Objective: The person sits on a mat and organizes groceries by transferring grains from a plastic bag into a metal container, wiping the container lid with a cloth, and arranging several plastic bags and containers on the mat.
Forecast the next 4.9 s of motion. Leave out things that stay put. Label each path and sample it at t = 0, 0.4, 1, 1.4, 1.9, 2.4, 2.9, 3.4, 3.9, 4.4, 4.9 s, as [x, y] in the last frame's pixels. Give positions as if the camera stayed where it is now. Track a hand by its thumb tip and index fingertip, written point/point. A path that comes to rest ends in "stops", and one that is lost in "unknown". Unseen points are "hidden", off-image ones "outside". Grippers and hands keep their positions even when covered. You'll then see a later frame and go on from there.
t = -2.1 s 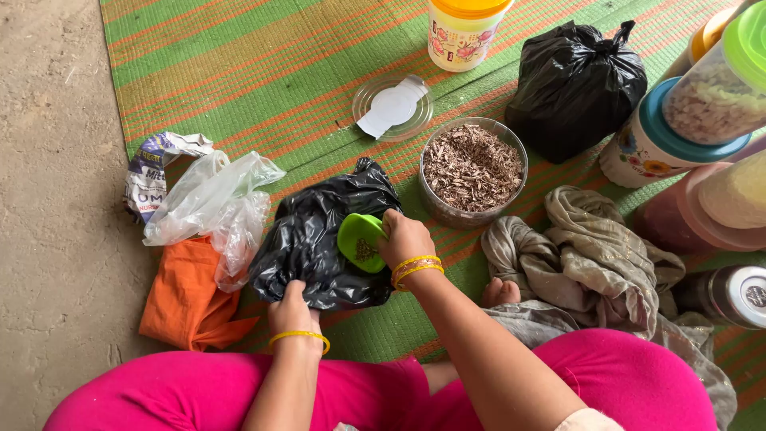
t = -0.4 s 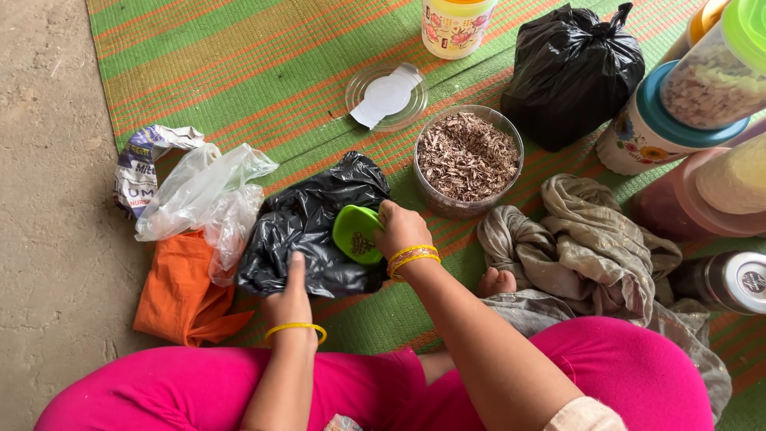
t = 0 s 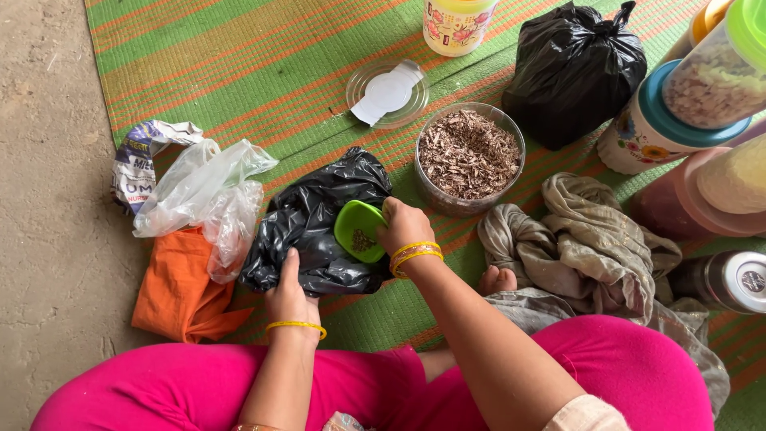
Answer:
loose black plastic bag: [314, 227] [306, 233] [309, 236] [324, 231] [301, 227] [323, 236] [307, 249] [287, 231] [366, 282] [282, 263] [348, 305]
small green plastic bowl: [360, 231] [356, 227] [369, 224] [372, 217] [398, 165] [433, 117] [391, 270] [340, 270] stops
left hand: [290, 252]/[294, 244] [267, 259]/[284, 254] [346, 266]/[344, 273] [365, 271]/[367, 259] [308, 271]/[321, 267] [324, 263]/[337, 263] [302, 280]/[316, 275] [228, 258]/[272, 233] [333, 288]/[298, 223] [279, 264]/[265, 255] [311, 273]/[319, 231]
right hand: [381, 229]/[391, 222] [381, 222]/[392, 217] [392, 219]/[407, 214] [385, 227]/[404, 234] [441, 167]/[442, 160] [476, 131]/[485, 131] [429, 249]/[441, 240] [392, 257]/[385, 243] [399, 228]/[365, 237] [331, 278]/[330, 235] [390, 246]/[367, 253]

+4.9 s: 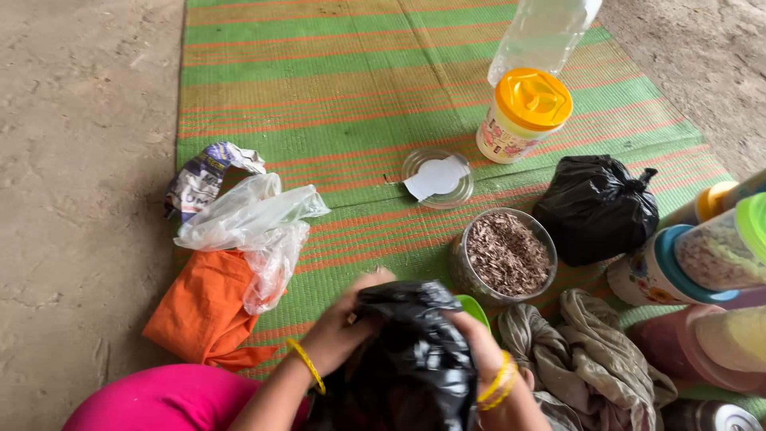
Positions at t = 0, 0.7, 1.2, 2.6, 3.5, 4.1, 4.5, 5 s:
loose black plastic bag: [401, 357] [410, 348] [371, 303] [349, 278] [441, 260] [368, 280] [361, 315] [402, 330]
left hand: [387, 320]/[393, 281] [374, 298]/[400, 295] [333, 268]/[350, 260] [300, 258]/[318, 235] [283, 254]/[283, 248] [350, 264]/[303, 223] [346, 292]/[326, 247] [356, 313]/[340, 292]
right hand: [444, 310]/[418, 310] [461, 284]/[432, 277] [421, 298]/[431, 265] [429, 292]/[441, 285] [566, 265]/[558, 261] [398, 352]/[397, 336] [394, 360]/[391, 363] [467, 305]/[461, 309]

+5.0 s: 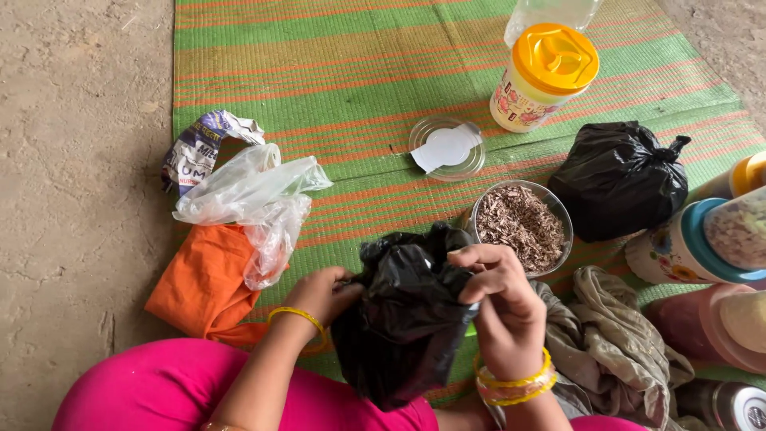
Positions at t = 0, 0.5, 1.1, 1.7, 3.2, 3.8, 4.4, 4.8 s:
loose black plastic bag: [405, 314] [381, 247] [348, 290] [417, 308] [155, 186] [167, 212] stops
left hand: [359, 294]/[343, 272] [254, 220]/[277, 208] [271, 218]/[295, 208] [304, 230]/[299, 221] [249, 221]/[263, 215] [326, 282]/[331, 279] [333, 296]/[333, 290] [356, 283]/[351, 279]
right hand: [473, 290]/[466, 295] [536, 255]/[527, 240] [425, 297]/[419, 277] [504, 276]/[510, 272] [412, 293]/[414, 285] [423, 295]/[424, 283] [410, 301]/[410, 290] [407, 307]/[405, 292]

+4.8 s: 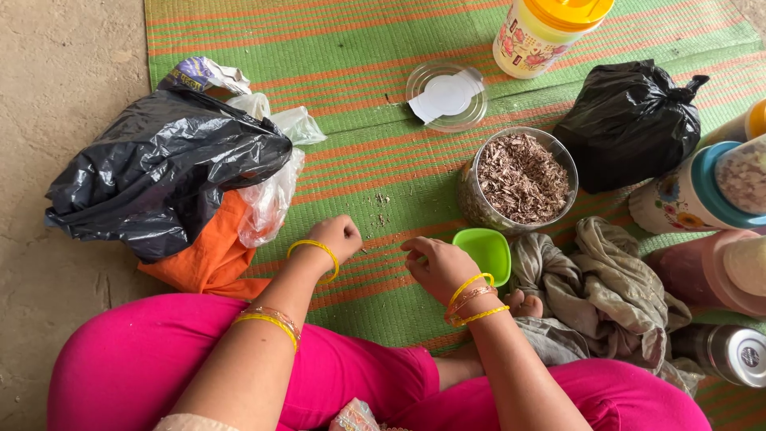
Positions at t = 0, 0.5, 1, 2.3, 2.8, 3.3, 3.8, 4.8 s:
left hand: [358, 242]/[352, 239] [364, 249]/[362, 248] [357, 260]/[356, 248] [364, 261]/[361, 253] [408, 212]/[400, 209] [428, 164]/[435, 155] [382, 238]/[390, 194] [372, 217]/[372, 215]
right hand: [409, 263]/[407, 249] [409, 262]/[407, 248] [410, 262]/[407, 247] [405, 271]/[402, 252] [404, 270]/[400, 250] [406, 269]/[401, 249] [404, 273]/[398, 254] [403, 277]/[397, 256]

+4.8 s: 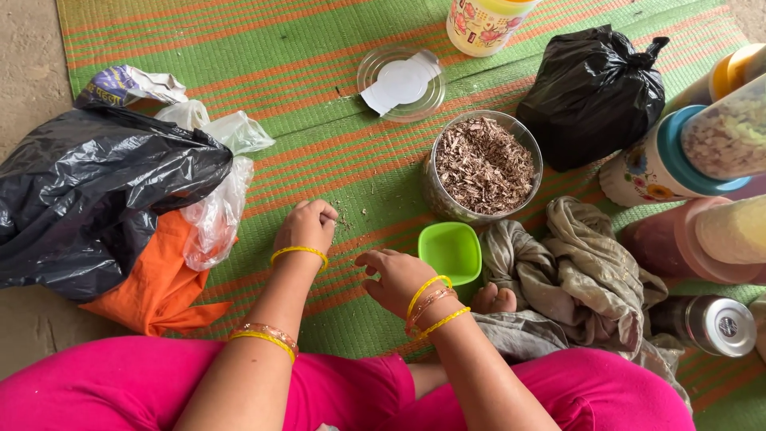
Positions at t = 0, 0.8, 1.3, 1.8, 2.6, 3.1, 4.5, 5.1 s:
left hand: [332, 222]/[331, 220] [334, 223]/[330, 224] [418, 198]/[412, 193] [344, 206]/[349, 200] [381, 200]/[376, 195] [442, 180]/[433, 170] [336, 227]/[332, 223] [348, 221]/[341, 221]

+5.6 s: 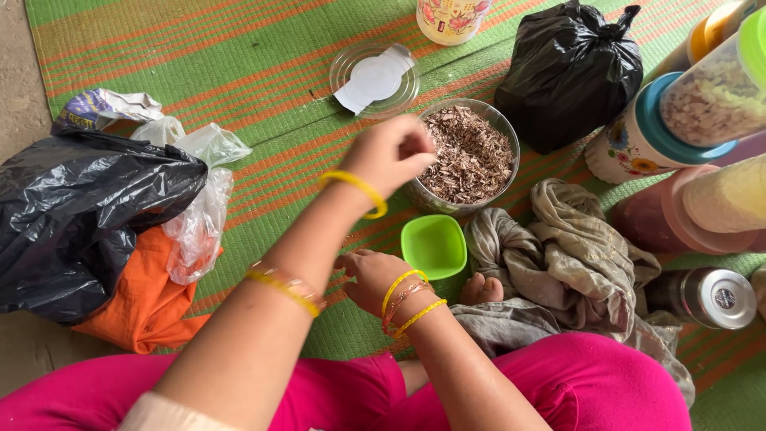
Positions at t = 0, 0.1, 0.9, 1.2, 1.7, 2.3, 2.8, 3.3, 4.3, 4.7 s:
left hand: [431, 155]/[425, 144] [444, 157]/[447, 144] [284, 215]/[277, 216] [284, 211]/[280, 215] [312, 244]/[318, 191] [332, 267]/[324, 216] [322, 257]/[310, 202] [323, 262]/[319, 207] [317, 240]/[320, 212] [329, 225]/[322, 226]

